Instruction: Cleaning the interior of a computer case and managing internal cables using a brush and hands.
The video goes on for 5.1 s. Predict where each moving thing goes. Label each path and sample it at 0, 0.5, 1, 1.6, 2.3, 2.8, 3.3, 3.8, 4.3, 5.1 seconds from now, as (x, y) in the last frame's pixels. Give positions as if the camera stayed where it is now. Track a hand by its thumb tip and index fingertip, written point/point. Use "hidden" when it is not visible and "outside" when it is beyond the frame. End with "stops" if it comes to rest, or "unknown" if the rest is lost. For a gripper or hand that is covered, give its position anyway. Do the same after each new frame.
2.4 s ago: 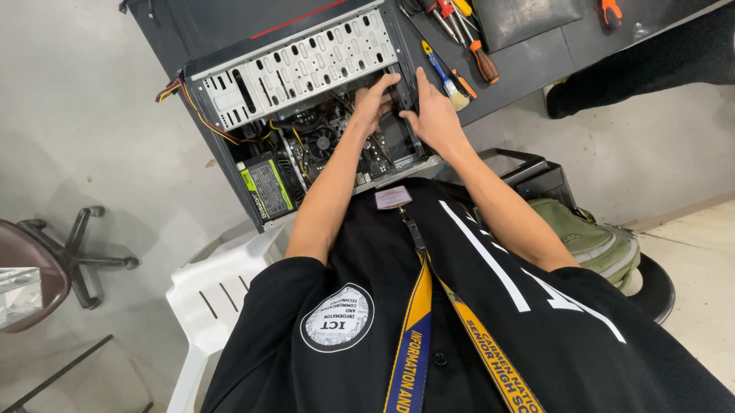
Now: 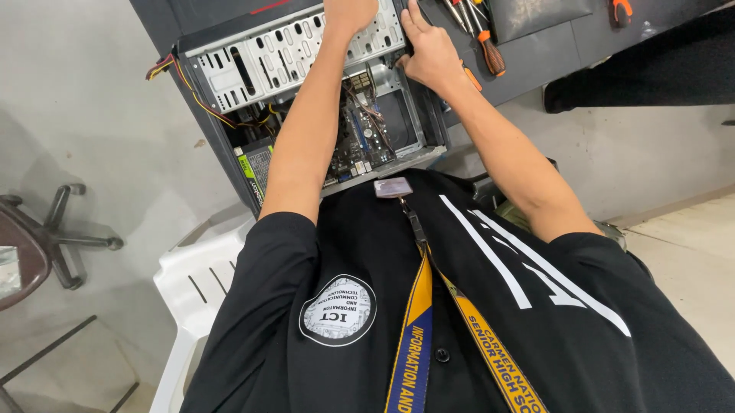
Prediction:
green RAM stick: hidden hidden hidden hidden outside outside outside (329, 116) (368, 100) (352, 82)
right hand: (406, 54)/(403, 10) (406, 53)/(400, 1) (408, 67)/(422, 17) (413, 52)/(423, 60) (407, 62)/(414, 38) (408, 59)/(414, 41) (392, 45)/(417, 7) (364, 111)/(355, 112) (389, 110)/(381, 104) (374, 79)/(365, 77)

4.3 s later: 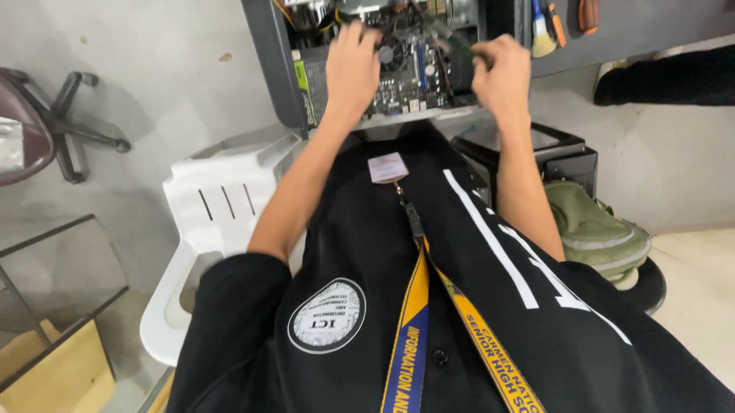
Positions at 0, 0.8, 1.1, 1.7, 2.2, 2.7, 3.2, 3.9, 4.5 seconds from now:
green RAM stick: (457, 44) (436, 22) (430, 25) (427, 27) (417, 28) (395, 25) stops
left hand: (374, 56)/(376, 45) (376, 23)/(377, 20) (376, 20)/(376, 21) (413, 44)/(406, 54) (406, 44)/(399, 33) (412, 49)/(398, 40) (369, 72)/(350, 29) (369, 68)/(352, 29) (357, 51)/(368, 50)
right hand: (475, 60)/(468, 51) (460, 24)/(450, 19) (456, 26)/(445, 19) (451, 23)/(441, 19) (443, 26)/(431, 21) (412, 17)/(407, 16) (413, 16)/(410, 13) (415, 18)/(412, 12) (420, 14)/(412, 9)

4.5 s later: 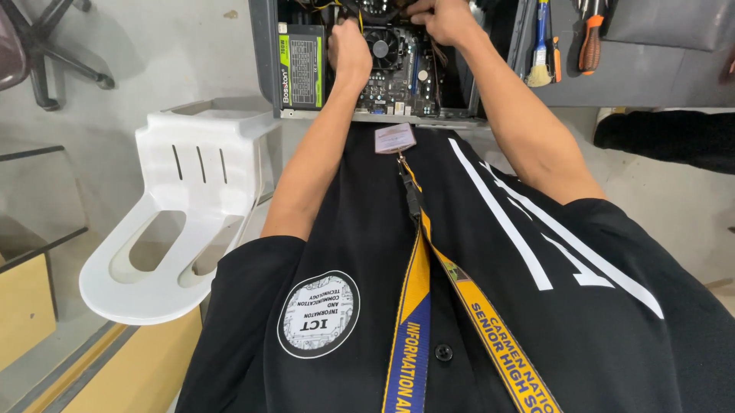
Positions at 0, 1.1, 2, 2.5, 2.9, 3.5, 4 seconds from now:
left hand: (344, 41)/(357, 43) (346, 36)/(351, 33) (345, 38)/(354, 36) (349, 59)/(329, 22) (350, 57)/(334, 19) (345, 59)/(329, 14) (348, 56)/(325, 18)

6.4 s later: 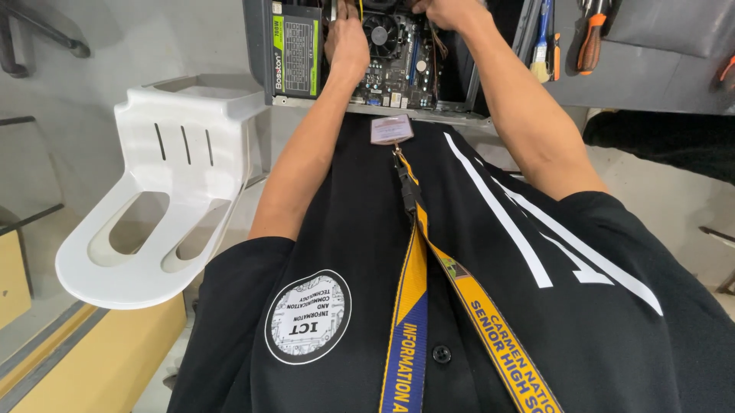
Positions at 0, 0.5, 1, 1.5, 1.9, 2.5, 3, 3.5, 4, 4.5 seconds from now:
left hand: (348, 46)/(347, 2) (351, 56)/(345, 14) (345, 55)/(351, 6) (351, 64)/(349, 19) (353, 61)/(355, 9) (352, 60)/(358, 14) (358, 79)/(361, 39) (312, 74)/(315, 94) outside outside

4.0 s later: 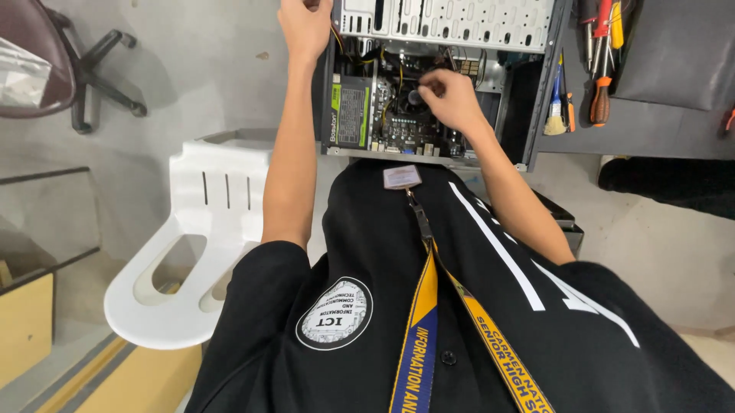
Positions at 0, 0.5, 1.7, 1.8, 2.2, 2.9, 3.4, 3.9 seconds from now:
red, yellow and black power cable: (334, 32) (314, 12) outside outside (433, 42) (442, 88) (478, 57) (486, 35)
left hand: outside (339, 34)/(334, 41) outside outside (422, 39)/(448, 24) (422, 79)/(445, 64) (435, 46)/(432, 49) (446, 33)/(441, 34)
right hand: (420, 88)/(418, 85) (446, 101)/(440, 98) (522, 118)/(542, 111) (526, 103)/(545, 99) (482, 75)/(512, 3) (456, 100)/(471, 76) (525, 61)/(541, 28) unknown

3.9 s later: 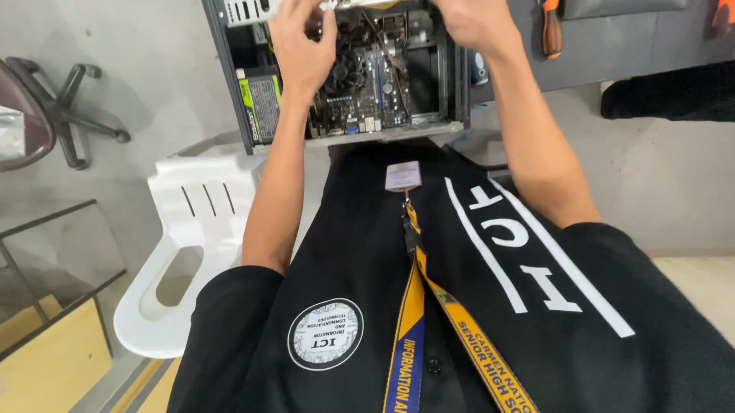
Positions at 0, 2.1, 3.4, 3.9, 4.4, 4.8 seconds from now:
red, yellow and black power cable: (373, 6) (300, 45) (331, 53) (410, 59) (409, 63) (407, 55)
left hand: (333, 13)/(330, 15) (353, 59)/(360, 30) (407, 41)/(413, 31) (399, 57)/(397, 48) (398, 68)/(394, 57) (399, 37)/(403, 27)

